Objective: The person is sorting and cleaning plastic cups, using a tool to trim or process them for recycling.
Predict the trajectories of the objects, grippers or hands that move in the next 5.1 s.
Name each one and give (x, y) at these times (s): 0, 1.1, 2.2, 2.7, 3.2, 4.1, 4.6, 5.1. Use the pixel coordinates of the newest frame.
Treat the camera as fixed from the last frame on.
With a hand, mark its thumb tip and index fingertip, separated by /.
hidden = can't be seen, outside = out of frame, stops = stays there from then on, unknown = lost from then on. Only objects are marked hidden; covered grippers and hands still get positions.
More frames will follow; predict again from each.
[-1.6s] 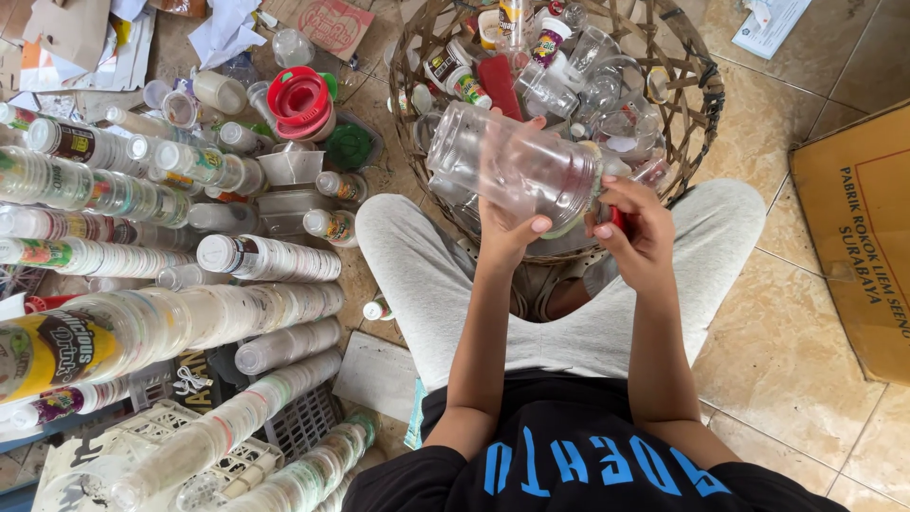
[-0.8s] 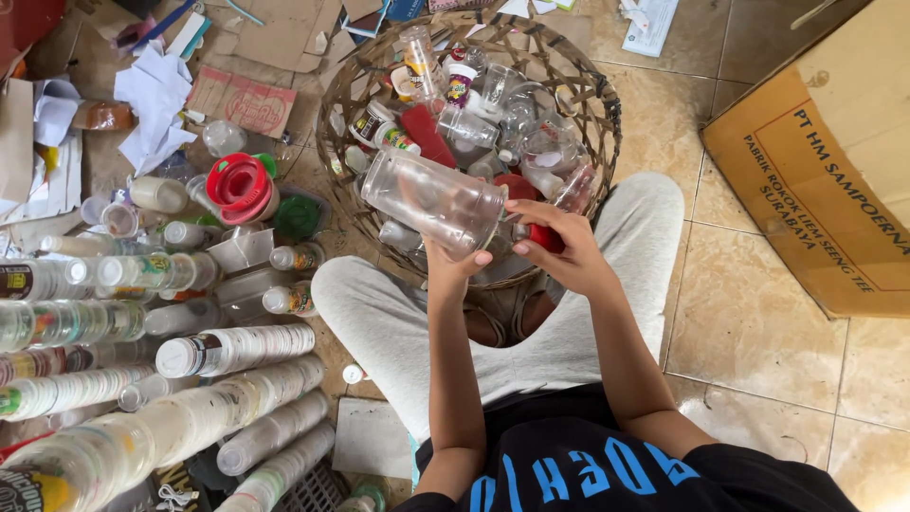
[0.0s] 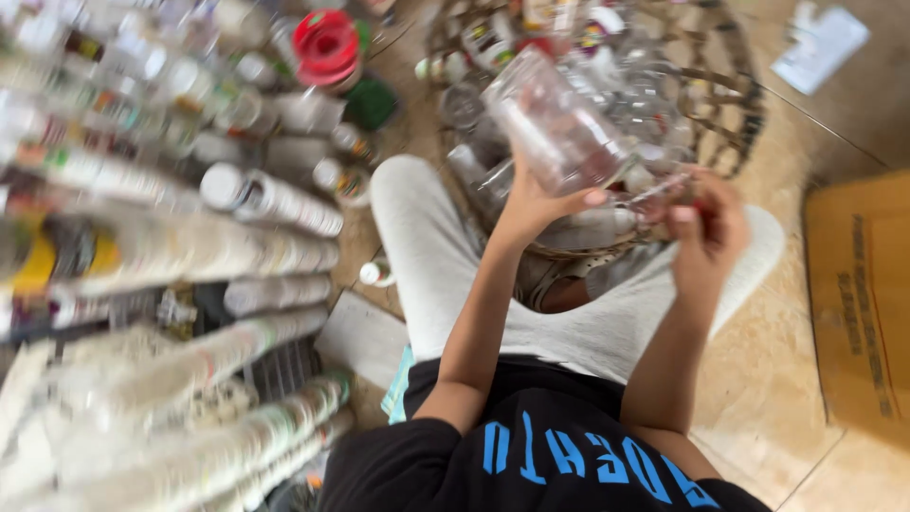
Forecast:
large clear plastic cup: (557, 125) (19, 330) hidden (26, 189) stops
red utility knife: (694, 210) (600, 202) (631, 204) (665, 205) (701, 219) (706, 226) (715, 232) (705, 233)
left hand: (596, 199)/(538, 104) (146, 204)/(14, 281) (160, 379)/(107, 267) (422, 165)/(469, 95) (586, 254)/(537, 258) (642, 250)/(624, 242) (618, 276)/(599, 261) (645, 263)/(655, 247)
right hand: (680, 200)/(693, 174) (596, 163)/(598, 130) (625, 157)/(644, 115) (671, 159)/(683, 127) (728, 168)/(730, 149) (727, 173)/(722, 155) (736, 177)/(732, 163) (750, 199)/(727, 180)

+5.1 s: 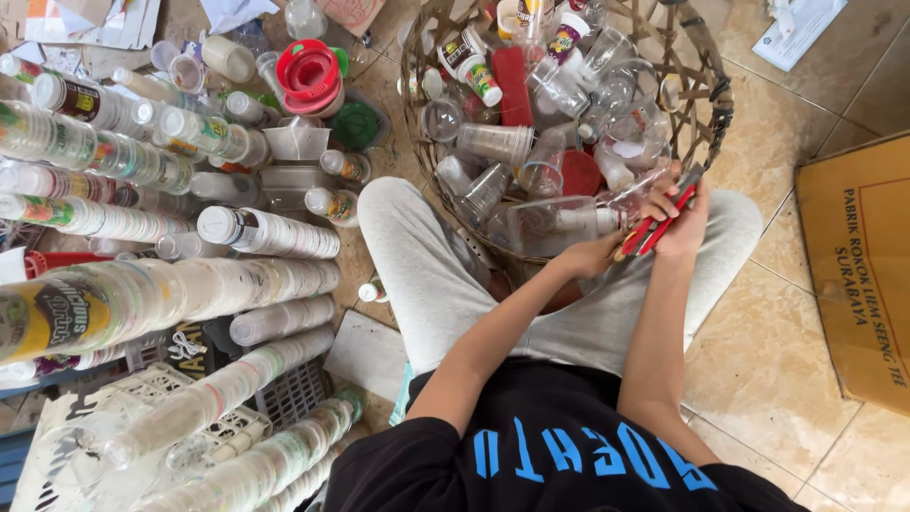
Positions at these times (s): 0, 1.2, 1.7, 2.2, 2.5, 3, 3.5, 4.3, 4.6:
red utility knife: (668, 216) (655, 197) (653, 196) (659, 106) (670, 141) (673, 193) (659, 198) (654, 203) (649, 197)
clear plastic cup: (545, 161) (545, 161) (559, 129) (569, 60) (499, 46) (453, 107) stops
small clear plastic cup: hidden hidden hidden hidden (564, 124) (564, 124) (567, 135) (553, 153) (545, 181)
left hand: (620, 253)/(627, 234) (581, 209)/(572, 210) (543, 140)/(541, 130) (536, 87)/(530, 65) (478, 80)/(466, 61) (542, 164)/(543, 157) (571, 164)/(584, 144) (573, 134)/(569, 132) (526, 183)/(524, 174)
right hand: (705, 176)/(679, 161) (698, 168)/(685, 152) (691, 160)/(676, 147) (642, 68)/(644, 51) (660, 97)/(655, 87) (672, 145)/(666, 146) (671, 154)/(649, 151) (670, 158)/(647, 153) (662, 153)/(644, 149)

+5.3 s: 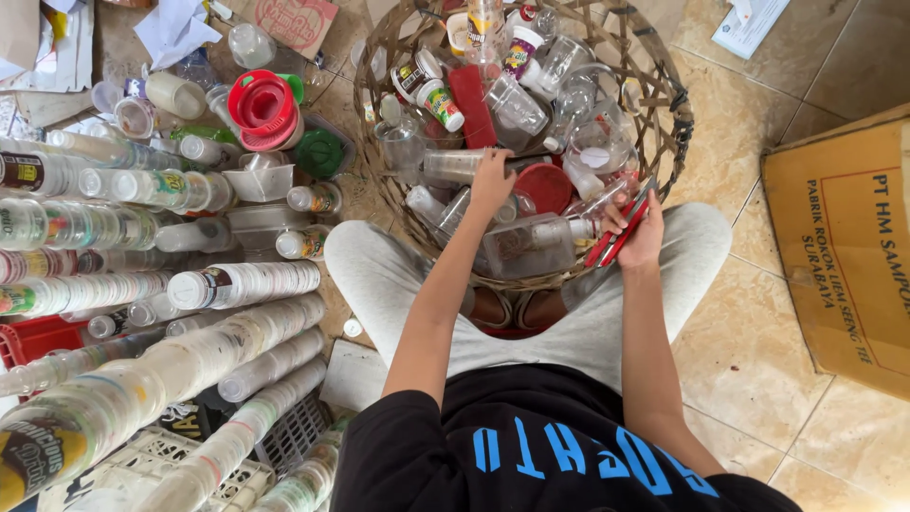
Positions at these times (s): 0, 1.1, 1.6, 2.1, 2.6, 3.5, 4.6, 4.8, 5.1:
red utility knife: (626, 228) (612, 218) (625, 209) (607, 240) (630, 241) (596, 245) (631, 284) (613, 287) (578, 312)
clear ribbed plastic cup: (518, 105) (536, 110) (580, 160) (554, 189) (590, 193) (544, 221) (543, 246) (518, 256) (504, 279)
translucent plastic cup: hidden (522, 109) (565, 145) (532, 179) (481, 179) (531, 208) (542, 249) (521, 257) (509, 282)
left hand: (512, 172)/(511, 156) (535, 137)/(516, 139) (560, 188)/(537, 174) (517, 205)/(508, 193) (468, 192)/(426, 170) (550, 260)/(513, 193) (576, 299)/(517, 225) (557, 307)/(477, 235) (520, 324)/(452, 240)
right hand: (657, 186)/(633, 179) (626, 172)/(610, 170) (605, 189)/(616, 168) (570, 222)/(597, 213) (586, 220)/(620, 194) (566, 245)/(575, 201) (587, 251)/(595, 248) (570, 273)/(572, 261) (583, 327)/(556, 311)

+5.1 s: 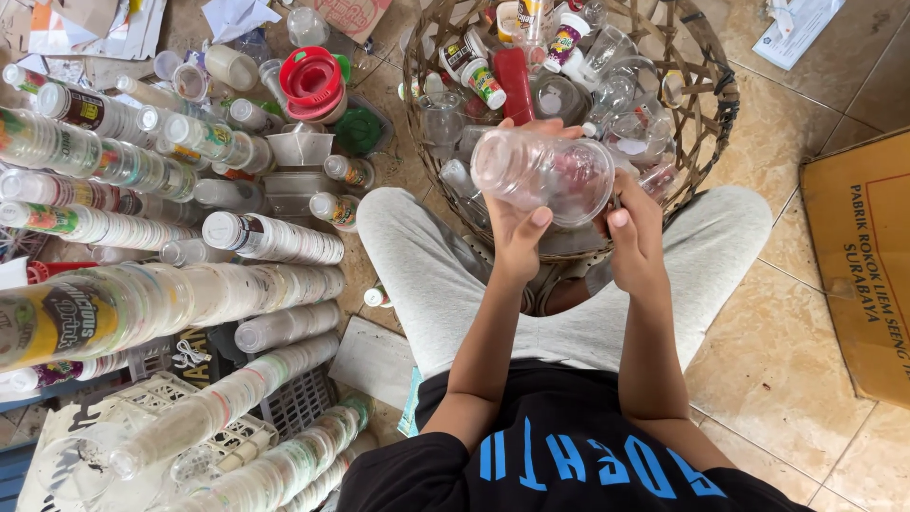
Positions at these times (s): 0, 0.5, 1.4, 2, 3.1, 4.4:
red utility knife: (614, 203) (605, 215) (584, 227) (593, 225) (612, 231) (624, 206)
clear ribbed plastic cup: (545, 175) (521, 212) (491, 191) (509, 199) (531, 218) (548, 149)
translucent plastic cup: (549, 176) (525, 212) (495, 191) (513, 199) (535, 218) (552, 151)
left hand: (557, 215)/(498, 137) (553, 210)/(495, 168) (503, 177)/(445, 154) (524, 184)/(461, 161) (554, 226)/(499, 169) (533, 147)/(505, 94)
right hand: (619, 208)/(592, 213) (598, 226)/(581, 216) (550, 231)/(555, 216) (562, 229)/(563, 218) (609, 241)/(586, 229) (596, 200)/(599, 192)

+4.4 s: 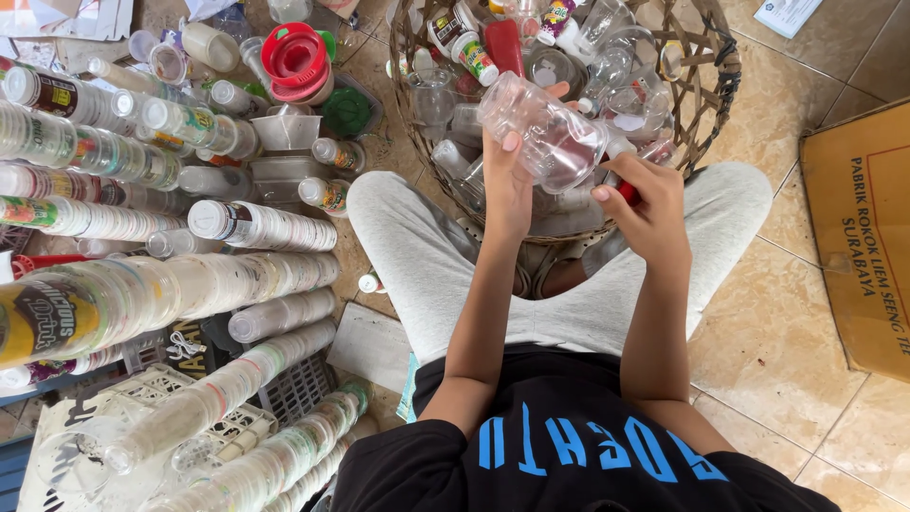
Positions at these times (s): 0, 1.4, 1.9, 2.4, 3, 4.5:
red utility knife: (623, 191) (620, 197) (630, 195) (630, 201) (621, 201) (614, 214)
clear ribbed plastic cup: (543, 132) (534, 162) (548, 170) (549, 172) (549, 188) (552, 222)
translucent plastic cup: (547, 135) (538, 162) (553, 170) (553, 172) (553, 188) (555, 224)
left hand: (527, 131)/(497, 75) (564, 156)/(510, 119) (601, 167)/(540, 110) (598, 178)/(544, 112) (584, 213)/(550, 143) (579, 256)/(576, 209)
right hand: (594, 186)/(596, 177) (590, 195)/(600, 190) (605, 190)/(612, 190) (605, 198)/(614, 204) (607, 206)/(614, 220) (617, 218)/(592, 217)

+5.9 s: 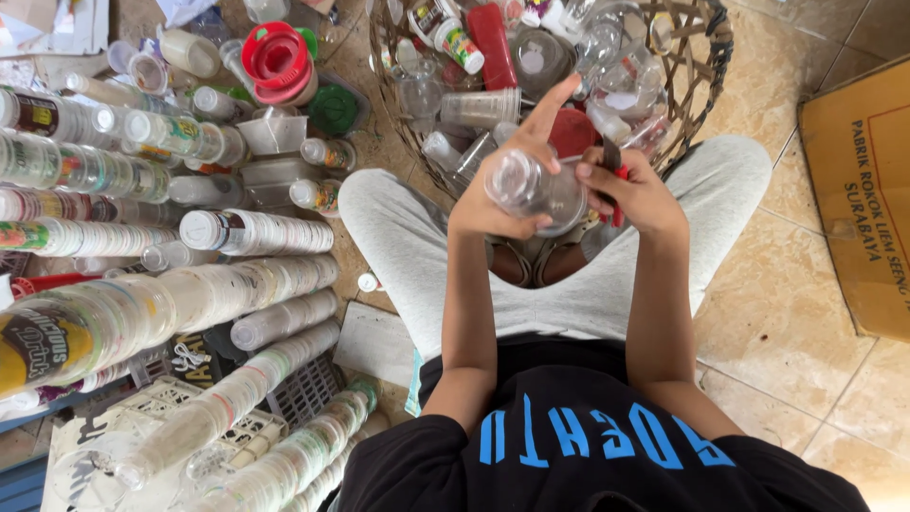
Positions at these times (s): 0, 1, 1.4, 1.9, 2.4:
red utility knife: (617, 179) (660, 156) (618, 177) (608, 191) (612, 194)
clear ribbed plastic cup: (536, 189) (535, 124) (534, 130) (515, 172) (522, 177)
translucent plastic cup: (539, 191) (537, 127) (538, 133) (520, 172) (527, 177)
left hand: (553, 228)/(560, 174) (571, 146)/(528, 65) (577, 157)/(490, 74) (574, 140)/(464, 130) (578, 149)/(478, 133)
right hand: (583, 171)/(589, 186) (631, 131)/(633, 148) (606, 181)/(591, 177) (583, 193)/(588, 178) (592, 198)/(582, 186)

